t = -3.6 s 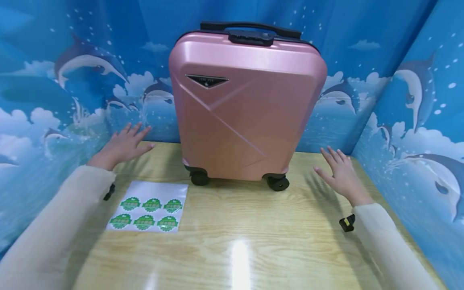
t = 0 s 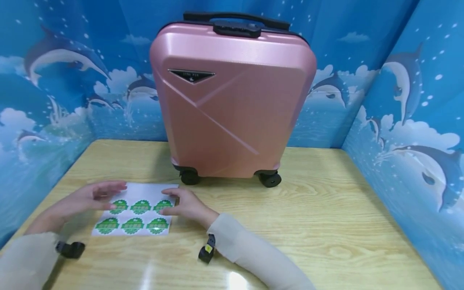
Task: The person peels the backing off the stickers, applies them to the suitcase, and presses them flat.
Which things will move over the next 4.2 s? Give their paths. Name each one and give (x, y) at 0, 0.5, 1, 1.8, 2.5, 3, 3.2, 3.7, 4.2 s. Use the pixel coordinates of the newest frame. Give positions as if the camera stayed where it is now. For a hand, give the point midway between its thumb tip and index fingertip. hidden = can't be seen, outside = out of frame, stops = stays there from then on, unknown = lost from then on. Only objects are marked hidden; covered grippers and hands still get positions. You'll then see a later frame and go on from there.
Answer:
white sheet of green stickers: (137, 209) (137, 209) (138, 209) (172, 213) (209, 215) (223, 216) (227, 216) (231, 217) (231, 217)
round green sticker: (118, 207) (119, 206) (119, 206) (150, 211) (187, 214) (201, 215) (205, 215) (209, 216) (209, 215)
left hand: (120, 195) (119, 196) (117, 201) (147, 208) (183, 212) (199, 212) (203, 213) (209, 214) (209, 214)
right hand: (159, 203) (159, 205) (160, 207) (194, 208) (230, 211) (244, 212) (247, 212) (253, 213) (252, 213)

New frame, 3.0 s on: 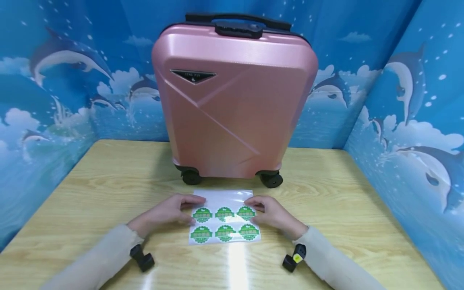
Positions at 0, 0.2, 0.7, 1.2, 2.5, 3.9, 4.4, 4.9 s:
left hand: (200, 212) (205, 213) (211, 214) (211, 214) (198, 200) (199, 202) (201, 202) (201, 207)
right hand: (246, 212) (249, 212) (254, 214) (254, 214) (232, 208) (210, 215) stops

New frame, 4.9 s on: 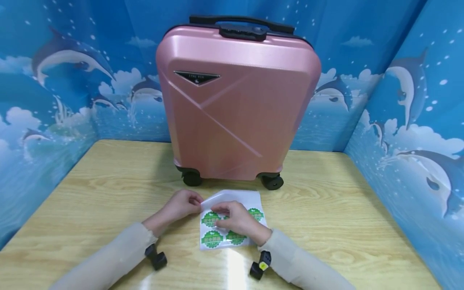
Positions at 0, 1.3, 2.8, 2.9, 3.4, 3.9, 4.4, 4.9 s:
round green sticker: (211, 219) (216, 216) (216, 216) (216, 216) (218, 215) stops
left hand: (202, 208) (209, 206) stops
right hand: (211, 217) (212, 210) (214, 210) stops

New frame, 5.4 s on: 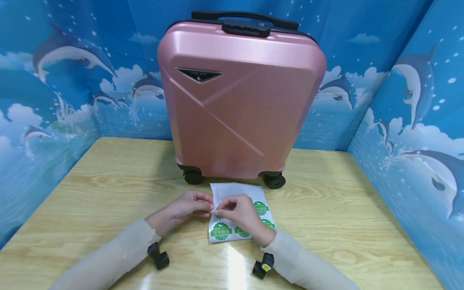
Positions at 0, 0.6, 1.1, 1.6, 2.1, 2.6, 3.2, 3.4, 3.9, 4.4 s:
white sheet of green stickers: (240, 212) (240, 211) (240, 210) (241, 209) (242, 210) (240, 214) (233, 214) (231, 213) (231, 214) (229, 216)
left hand: (214, 207) (213, 207) (212, 207) (213, 206) (214, 205) (212, 205) (204, 201) (202, 201) (202, 202) (198, 203)
right hand: (214, 213) (214, 213) (214, 213) (215, 213) (221, 213) (227, 213) (231, 213) stops

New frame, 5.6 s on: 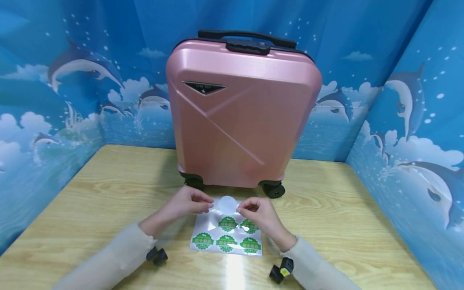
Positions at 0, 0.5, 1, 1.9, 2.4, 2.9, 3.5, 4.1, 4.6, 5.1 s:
round green sticker: (228, 205) (227, 202) (229, 199) (237, 192) (237, 194) (235, 188) (239, 178) (244, 166) (251, 155) (257, 145)
left hand: (212, 205) (222, 201) (229, 197) (235, 193) (232, 193) (227, 185) (231, 175) (236, 163) (241, 151) (243, 144)
right hand: (237, 211) (236, 207) (235, 203) (233, 200) (234, 201) (249, 193) (251, 179) (256, 168) (263, 158) (270, 148)

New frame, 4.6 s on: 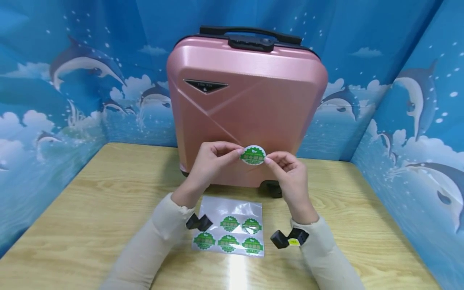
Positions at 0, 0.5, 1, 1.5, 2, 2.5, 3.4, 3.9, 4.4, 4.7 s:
round green sticker: (253, 155) (260, 145) (263, 135) (267, 124) (269, 114) (271, 106) (273, 99) stops
left hand: (243, 151) (245, 144) (249, 136) (252, 125) (255, 115) (258, 108) (259, 100) stops
right hand: (266, 158) (273, 148) (275, 138) (280, 126) (283, 115) (284, 108) (288, 100) stops

